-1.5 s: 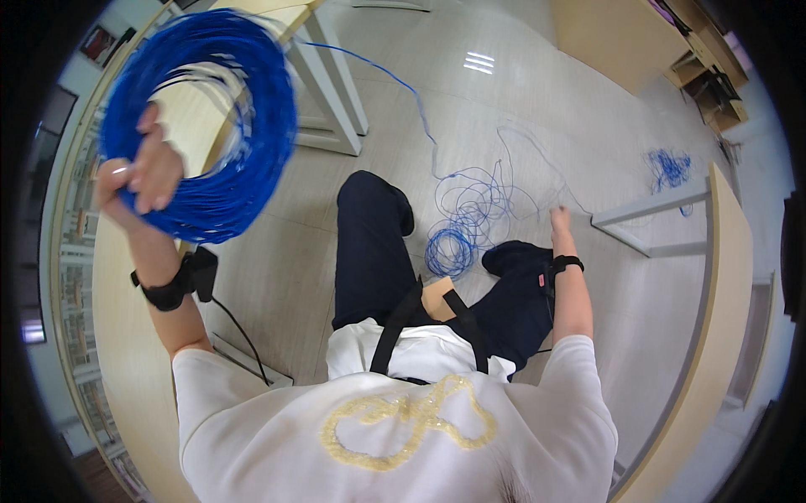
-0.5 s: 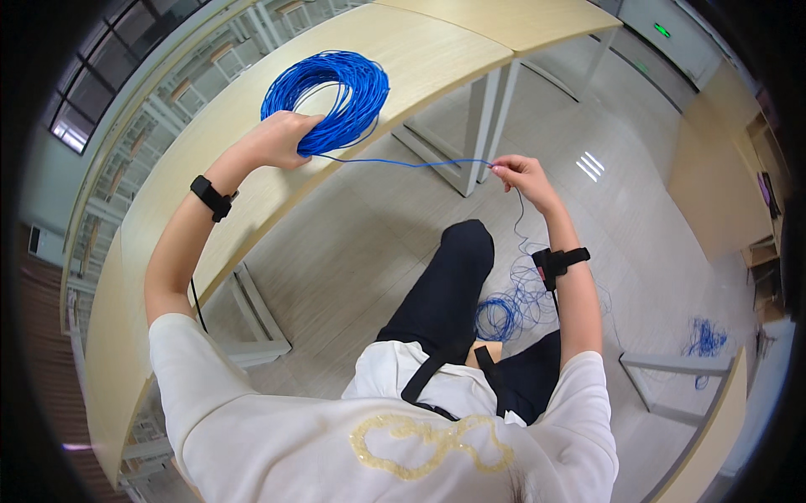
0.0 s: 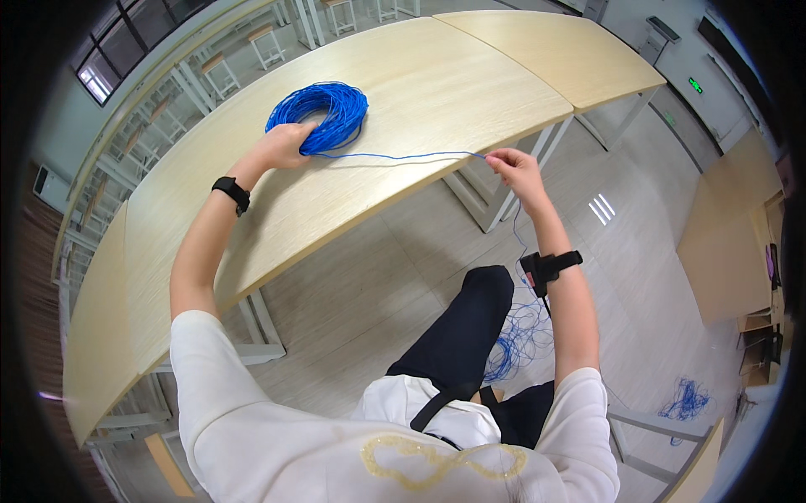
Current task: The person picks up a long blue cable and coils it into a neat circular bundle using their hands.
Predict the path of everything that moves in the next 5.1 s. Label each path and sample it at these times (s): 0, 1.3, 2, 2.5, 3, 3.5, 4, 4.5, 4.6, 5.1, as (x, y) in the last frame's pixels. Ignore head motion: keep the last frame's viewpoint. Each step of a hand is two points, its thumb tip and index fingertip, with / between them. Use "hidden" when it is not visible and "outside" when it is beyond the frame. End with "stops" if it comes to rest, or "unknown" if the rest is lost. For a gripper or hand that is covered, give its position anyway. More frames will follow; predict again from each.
large coil of blue cable: (320, 117) (266, 103) (264, 109) stops
long loose blue cable: (489, 157) (497, 125) (471, 209) (478, 236) (520, 283) (491, 265) (529, 292) (537, 312) (537, 315) (534, 321)
left hand: (308, 152)/(314, 136) (252, 140)/(268, 106) (222, 176)/(236, 147) (453, 270)/(452, 252) (514, 283)/(514, 282) (481, 258)/(483, 252) (523, 286)/(522, 284) (531, 305)/(533, 303) (532, 308)/(535, 306) (530, 315)/(529, 312)
right hand: (489, 159)/(487, 158) (503, 126)/(497, 132) (475, 211)/(470, 210) (502, 244)/(507, 226) (571, 337)/(570, 330) (490, 273)/(491, 267) (532, 302)/(532, 297) (538, 321)/(539, 315) (540, 323)/(540, 318) (542, 330)/(539, 328)

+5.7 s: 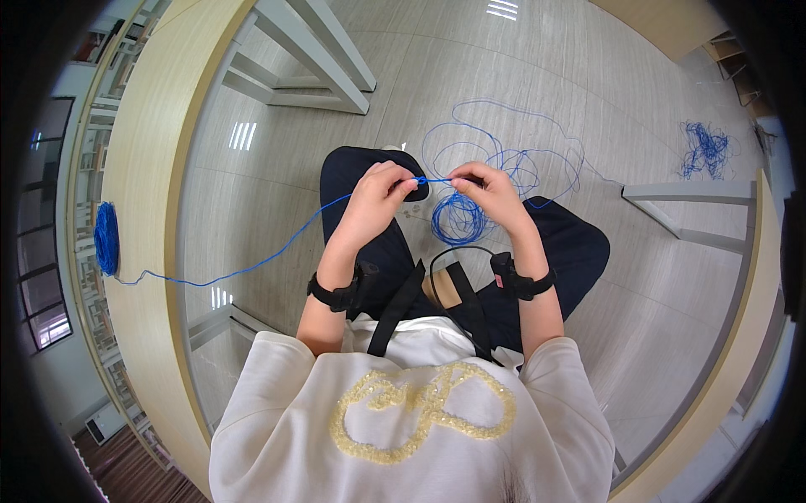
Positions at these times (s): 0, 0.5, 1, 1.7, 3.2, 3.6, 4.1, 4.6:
long loose blue cable: (428, 181) (436, 182) (426, 180) (425, 185) (427, 196) stops
right hand: (455, 183)/(455, 181) (463, 183)/(464, 182) (460, 182)/(462, 180) (450, 185)/(453, 185) (440, 194)/(435, 194) (441, 193)/(439, 191) (441, 197)/(436, 186) (440, 206)/(436, 196)

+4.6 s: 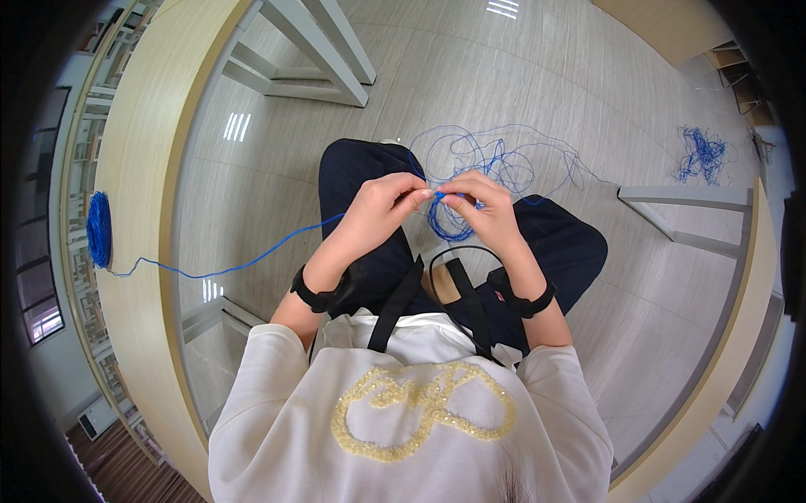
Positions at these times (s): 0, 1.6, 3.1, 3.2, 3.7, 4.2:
long loose blue cable: (438, 194) (426, 187) (421, 195) (423, 197) (418, 201) (415, 201)
left hand: (426, 194)/(425, 189) (419, 193)/(417, 191) (404, 202)/(400, 197) (409, 205)/(403, 199) (408, 209)/(403, 200) (402, 209)/(398, 202)
right hand: (446, 201)/(443, 191) (434, 192)/(434, 183) (435, 205)/(434, 189) (436, 204)/(435, 191) (429, 200)/(423, 197) (428, 203)/(422, 202)

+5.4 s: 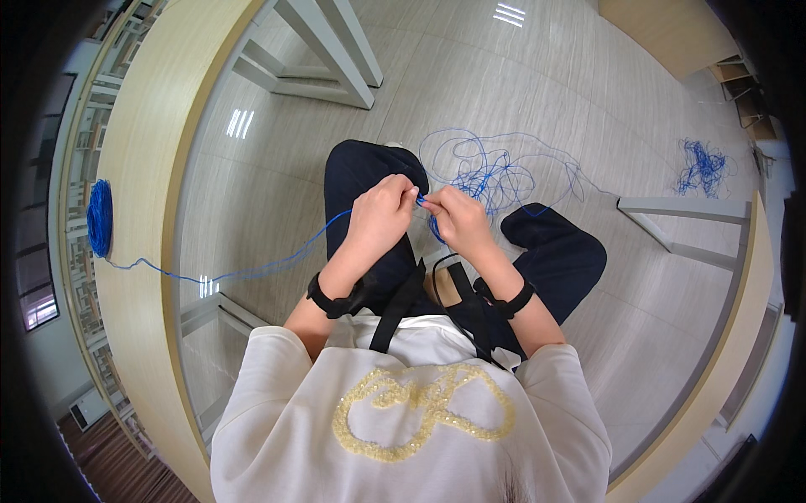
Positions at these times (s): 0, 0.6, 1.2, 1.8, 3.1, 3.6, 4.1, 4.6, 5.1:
long loose blue cable: (421, 200) (417, 198) (423, 218) (424, 192) (426, 190) (424, 193) (422, 193) (423, 188) (418, 198)
left hand: (411, 188)/(404, 192) (415, 187)/(407, 190) (419, 215)/(412, 217) (410, 189)/(409, 196) (412, 192)/(417, 181) (414, 197)/(420, 187) (402, 192)/(407, 180) (412, 192)/(418, 180) (407, 187)/(408, 174)
right hand: (426, 205)/(433, 202) (425, 202)/(434, 200) (431, 217)/(437, 213) (450, 202)/(446, 202) (438, 197)/(437, 196) (434, 198)/(434, 198) (443, 201)/(436, 199) (427, 198)/(427, 195) (428, 202)/(430, 201)

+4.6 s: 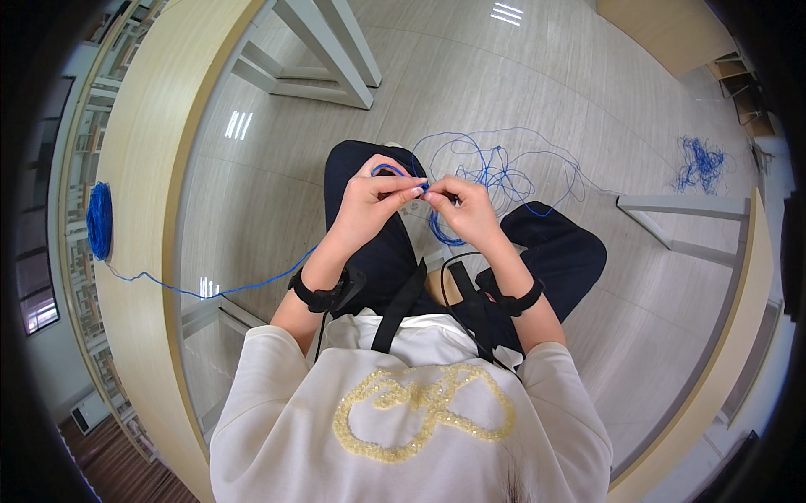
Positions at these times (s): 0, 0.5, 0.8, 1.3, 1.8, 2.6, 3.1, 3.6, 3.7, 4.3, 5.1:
long loose blue cable: (424, 187) (420, 197) (422, 201) (419, 209) (419, 209) (413, 194) (413, 182) (412, 198) (414, 195) (416, 191) (406, 201)
left hand: (414, 191)/(419, 180) (409, 187)/(409, 174) (410, 188)/(398, 190) (396, 182)/(389, 184) (411, 207)/(410, 204) (362, 160)/(371, 177) (375, 174)/(385, 188) (380, 187)/(377, 190) (392, 196)/(386, 199) (391, 216)/(389, 209) (395, 219)/(390, 209)
right hand: (428, 197)/(428, 194) (429, 201)/(432, 200) (434, 205)/(437, 202) (435, 212)/(436, 208) (429, 212)/(435, 205) (428, 203)/(430, 195) (429, 187)/(438, 189) (433, 200)/(442, 196) (433, 199)/(442, 195) (437, 184)/(440, 185) (435, 203)/(428, 194)

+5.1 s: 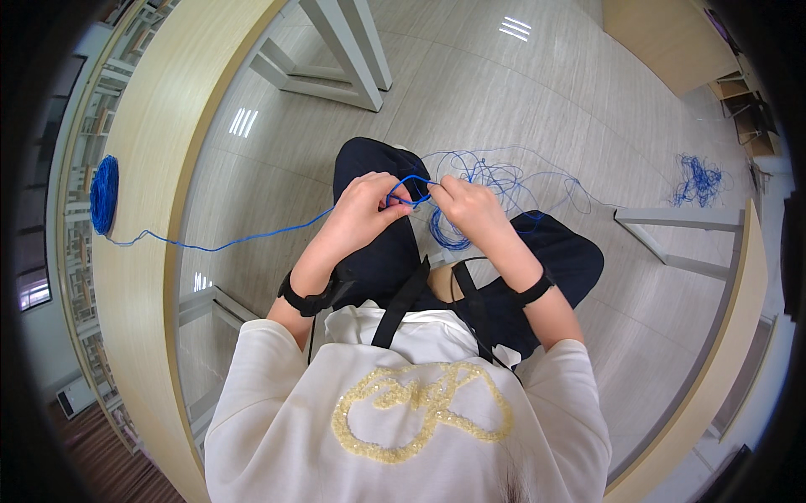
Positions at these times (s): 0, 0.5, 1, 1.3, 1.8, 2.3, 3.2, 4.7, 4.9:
long loose blue cable: (418, 194) (419, 202) (425, 199) (419, 193) (425, 196) (423, 205) (430, 207) (405, 183) (407, 182)
left hand: (408, 210)/(403, 200) (410, 223)/(406, 207) (374, 168)/(383, 177) (411, 187)/(411, 199) (434, 199)/(430, 214) (431, 218)/(419, 216) (431, 218)/(418, 219) (350, 171)/(349, 185) (358, 173)/(350, 184)
right hand: (445, 198)/(439, 189) (450, 209)/(443, 203) (449, 197)/(444, 183) (444, 193)/(438, 183) (442, 197)/(441, 188) (437, 197)/(436, 182) (445, 207)/(437, 183) (433, 192)/(423, 185) (448, 189)/(441, 183)

